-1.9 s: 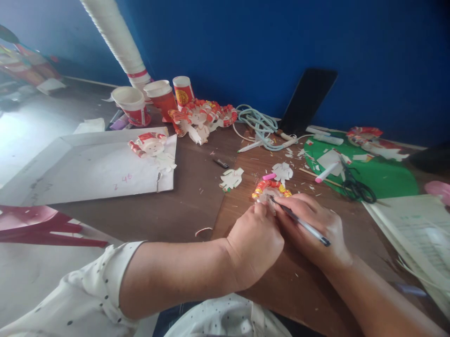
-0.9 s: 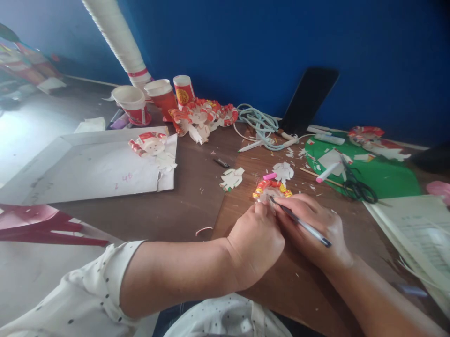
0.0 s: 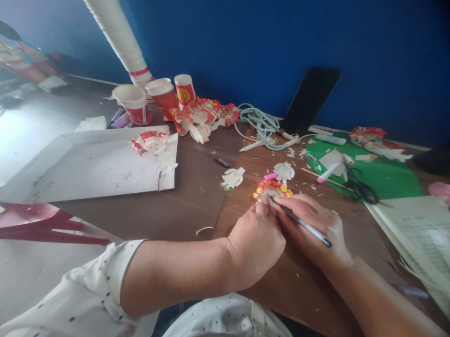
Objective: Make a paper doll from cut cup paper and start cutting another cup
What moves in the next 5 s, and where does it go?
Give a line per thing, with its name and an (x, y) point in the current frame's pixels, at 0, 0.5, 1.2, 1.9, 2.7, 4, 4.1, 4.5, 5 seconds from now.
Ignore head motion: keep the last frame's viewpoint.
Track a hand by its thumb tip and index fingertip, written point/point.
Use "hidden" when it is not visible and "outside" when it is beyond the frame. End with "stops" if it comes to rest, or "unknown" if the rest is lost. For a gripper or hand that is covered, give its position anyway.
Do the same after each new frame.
black and clear ballpoint pen: (301, 222) (301, 222) (301, 221) (301, 221) (301, 221) (340, 210) (327, 210) (310, 210) (315, 204)
left hand: (274, 227)/(273, 214) (274, 228)/(272, 214) (274, 228)/(274, 214) (273, 227)/(273, 213) (274, 227)/(272, 213) (269, 229)/(266, 219) stops
right hand: (280, 211)/(276, 200) (281, 211)/(277, 201) (281, 210)/(278, 200) (281, 210)/(277, 200) (280, 211)/(277, 200) (312, 192)/(309, 182) (304, 193)/(303, 185) (288, 196)/(291, 188) (290, 195)/(302, 178)

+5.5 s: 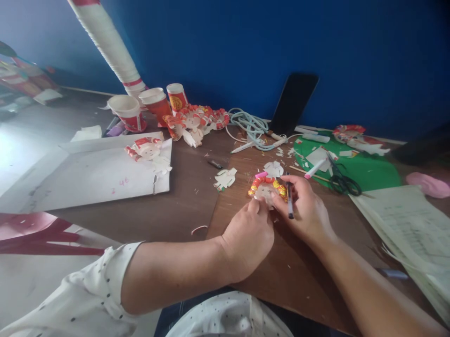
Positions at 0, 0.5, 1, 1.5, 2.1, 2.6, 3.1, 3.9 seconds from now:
black and clear ballpoint pen: (290, 200) (309, 196) (315, 201) (306, 201) (313, 203) (307, 198) (334, 202) (303, 214)
paper doll head with red and yellow curls: (266, 192) (285, 186) (273, 185) (272, 178) (276, 177) (273, 174) (264, 185) (260, 185)
left hand: (264, 225)/(265, 215) (279, 205)/(283, 176) (271, 188)/(265, 171) (268, 183)/(261, 168) (275, 186)/(267, 176) (273, 184)/(266, 180) (261, 197)/(250, 170) (260, 220)/(256, 215)
right hand: (275, 195)/(282, 178) (290, 188)/(300, 171) (297, 185)/(303, 172) (278, 189)/(285, 179) (277, 187)/(283, 180) (282, 185)/(290, 177) (305, 188)/(300, 175) (278, 203)/(275, 191)

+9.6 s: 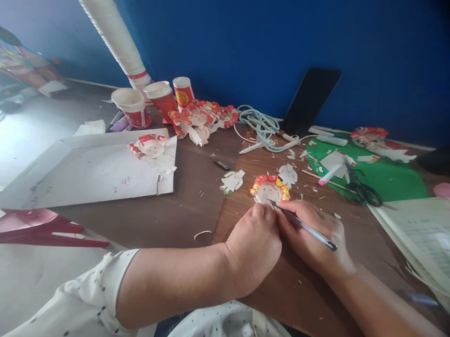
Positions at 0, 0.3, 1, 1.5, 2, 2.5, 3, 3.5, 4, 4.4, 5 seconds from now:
black and clear ballpoint pen: (302, 225) (302, 224) (323, 232) (317, 212) (325, 209) (368, 220) (381, 240) (343, 227) (338, 231) (330, 224) (330, 224)
paper doll head with red and yellow curls: (269, 190) (270, 191) (270, 191) (272, 191) (279, 192) (290, 188) (282, 180) (265, 162) (270, 174) (263, 179) (261, 179)
left hand: (270, 234)/(269, 223) (271, 234)/(269, 222) (272, 234)/(269, 221) (269, 235)/(266, 223) (281, 236)/(284, 220) (284, 204)/(277, 173) (276, 187)/(270, 187) (261, 173)/(256, 172) (260, 181)/(257, 180) (252, 186)/(248, 170) (254, 183)/(246, 161)
right hand: (280, 214)/(279, 206) (280, 213)/(279, 205) (289, 210)/(288, 198) (285, 198)/(296, 183) (291, 196)/(302, 181) (304, 192)/(315, 180) (297, 200)/(312, 184) (324, 203)/(308, 190) (329, 201)/(310, 189) (369, 184)/(359, 169) (367, 168)/(359, 160)

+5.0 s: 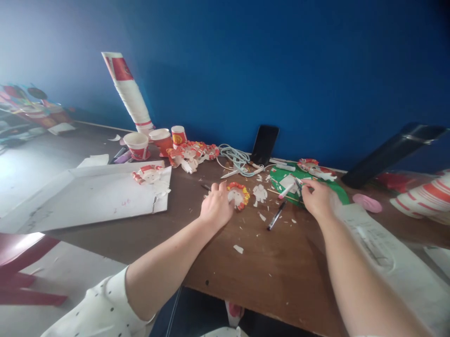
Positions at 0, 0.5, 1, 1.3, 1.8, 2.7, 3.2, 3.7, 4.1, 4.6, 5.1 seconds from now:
white marker with pink tip: (286, 191) (286, 189) (301, 179) (279, 189) stops
white capped marker: (285, 168) (285, 168) (285, 168) (285, 168) (285, 168) (285, 168) (285, 168) (285, 168) (283, 167) (273, 188) (263, 207)
left hand: (232, 199)/(225, 183) (238, 197)/(243, 189) (237, 197)/(245, 193) (244, 204)/(252, 201) (254, 220)/(262, 218) (263, 253)/(267, 251) (263, 251)/(267, 250) (262, 246)/(266, 243) (261, 243)/(268, 241) (263, 237)/(267, 236) (267, 222)/(259, 202)
right hand: (305, 185)/(302, 180) (293, 188)/(285, 180) (293, 181)/(294, 180) (266, 189)/(271, 181) (263, 193)/(269, 184) (287, 191)/(281, 179) (318, 162)/(314, 157) (287, 168)/(287, 165) (282, 170)/(282, 168) (275, 193)/(273, 187) (271, 212)/(265, 202)

